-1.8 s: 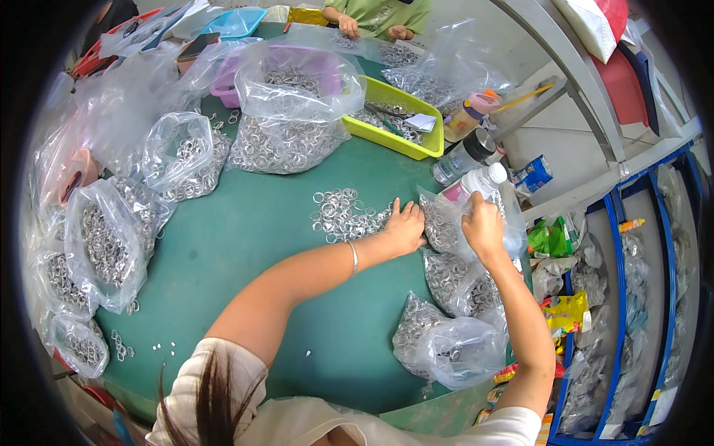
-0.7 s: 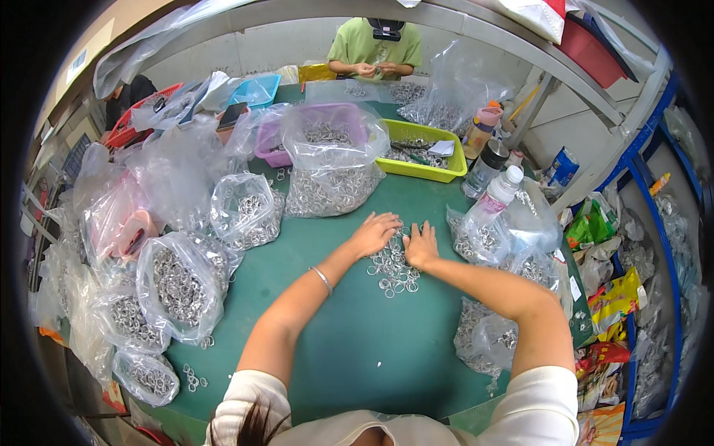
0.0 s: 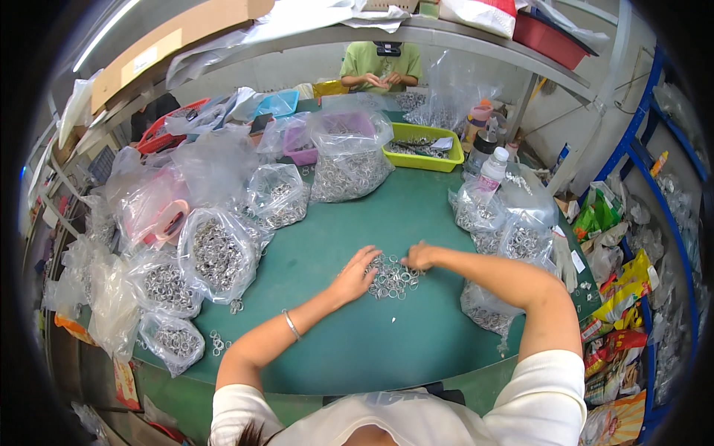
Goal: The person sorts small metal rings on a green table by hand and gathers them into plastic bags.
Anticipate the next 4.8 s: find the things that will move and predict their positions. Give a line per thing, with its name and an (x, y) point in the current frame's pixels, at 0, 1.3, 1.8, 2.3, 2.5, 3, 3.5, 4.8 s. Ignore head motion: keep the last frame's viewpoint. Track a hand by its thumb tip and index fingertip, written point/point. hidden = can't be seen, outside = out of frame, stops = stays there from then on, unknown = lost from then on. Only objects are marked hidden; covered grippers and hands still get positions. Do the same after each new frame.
small clear plastic bag of metal rings: (486, 307) (444, 202) (417, 191) (417, 184) (428, 186) (419, 177) (414, 185) (414, 185)
pile of loose silver metal rings: (389, 278) (382, 278) (382, 278) (382, 278) (382, 278) (382, 278) (370, 275) (358, 298)
left hand: (372, 270)/(377, 252) (361, 273)/(345, 235) (415, 179)/(400, 166) (391, 159)/(387, 150) (413, 169)/(417, 156) (410, 179)/(420, 170) (365, 274)/(364, 261) unknown
right hand: (398, 266)/(409, 258) (462, 159)/(458, 158) (420, 193)/(423, 177) (431, 204)/(428, 202) (433, 208)/(430, 201) (431, 203)/(425, 178) (370, 275)/(378, 254) (434, 286)/(435, 277)

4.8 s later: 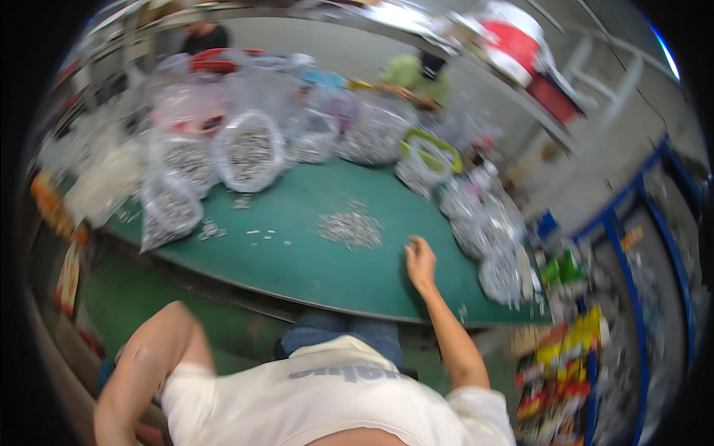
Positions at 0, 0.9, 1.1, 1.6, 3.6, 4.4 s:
right hand: (409, 247)/(412, 240) (410, 68)/(412, 65) (394, 76)/(396, 71) (455, 133)/(458, 128) (370, 247)/(371, 237) (404, 249)/(407, 244)

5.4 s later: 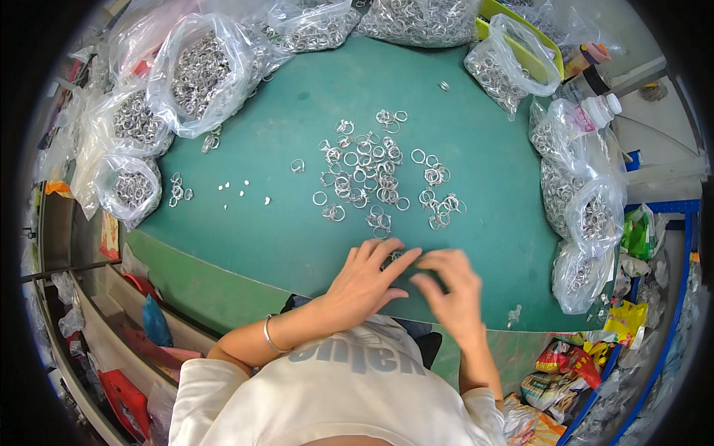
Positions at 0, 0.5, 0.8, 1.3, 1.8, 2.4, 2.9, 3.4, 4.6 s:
left hand: (401, 286)/(412, 259) (384, 260)/(400, 240) (365, 223)/(375, 210) (353, 223)/(373, 199) (351, 217)/(371, 201) (387, 136)/(390, 110) (378, 137)/(382, 125) (364, 163)/(355, 156) (323, 208)/(321, 187)
right hand: (425, 270)/(431, 260) (478, 230)/(481, 222) (431, 217)/(439, 208) (478, 209)/(482, 206) outside (413, 138)/(413, 120) (387, 151)/(391, 134) (399, 151)/(406, 144) (399, 207)/(400, 191)

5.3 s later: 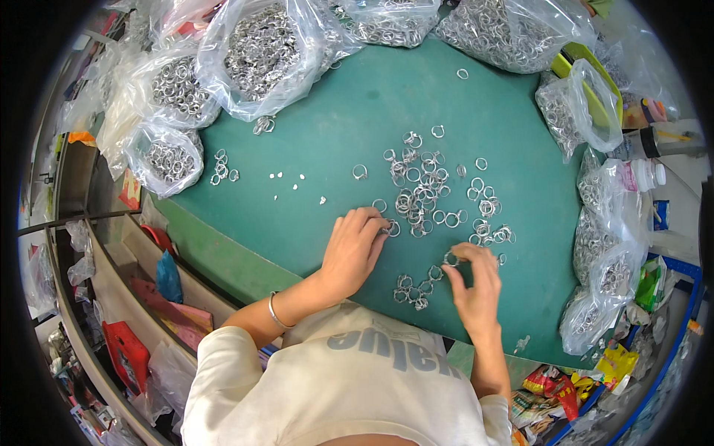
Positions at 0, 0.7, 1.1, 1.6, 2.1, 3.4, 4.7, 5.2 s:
pile of loose silver metal rings: (421, 190) (423, 182) (415, 180) (421, 179) (414, 176) (421, 190) (471, 207) (458, 193)
left hand: (380, 241)/(385, 226) (394, 216)/(409, 195) (389, 217)/(383, 201) (393, 238)/(396, 228) (393, 208)/(400, 181) (367, 159)/(373, 140) (414, 236)/(435, 193) (438, 175)/(451, 160)
right hand: (453, 265)/(459, 256) (446, 248)/(453, 219) (447, 231)/(452, 209) (425, 244)/(428, 224) (432, 174)/(434, 168) (448, 186)/(449, 172) (542, 252)/(549, 238) (455, 219)/(462, 199)

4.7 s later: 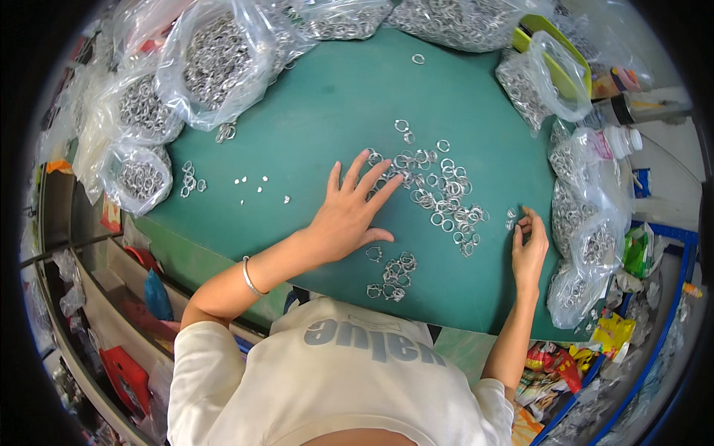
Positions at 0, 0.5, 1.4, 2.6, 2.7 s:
pile of loose silver metal rings: (437, 190) (422, 177) (403, 158) (427, 183) (426, 184)
left hand: (383, 225)/(398, 179) (400, 162)/(412, 145) (388, 174)/(398, 154) (405, 160)/(416, 138) (403, 164)/(414, 142)
right hand: (519, 228)/(524, 213) (423, 204)/(427, 183) (433, 185)/(438, 154) (488, 193)/(501, 176) (481, 194)/(494, 176)

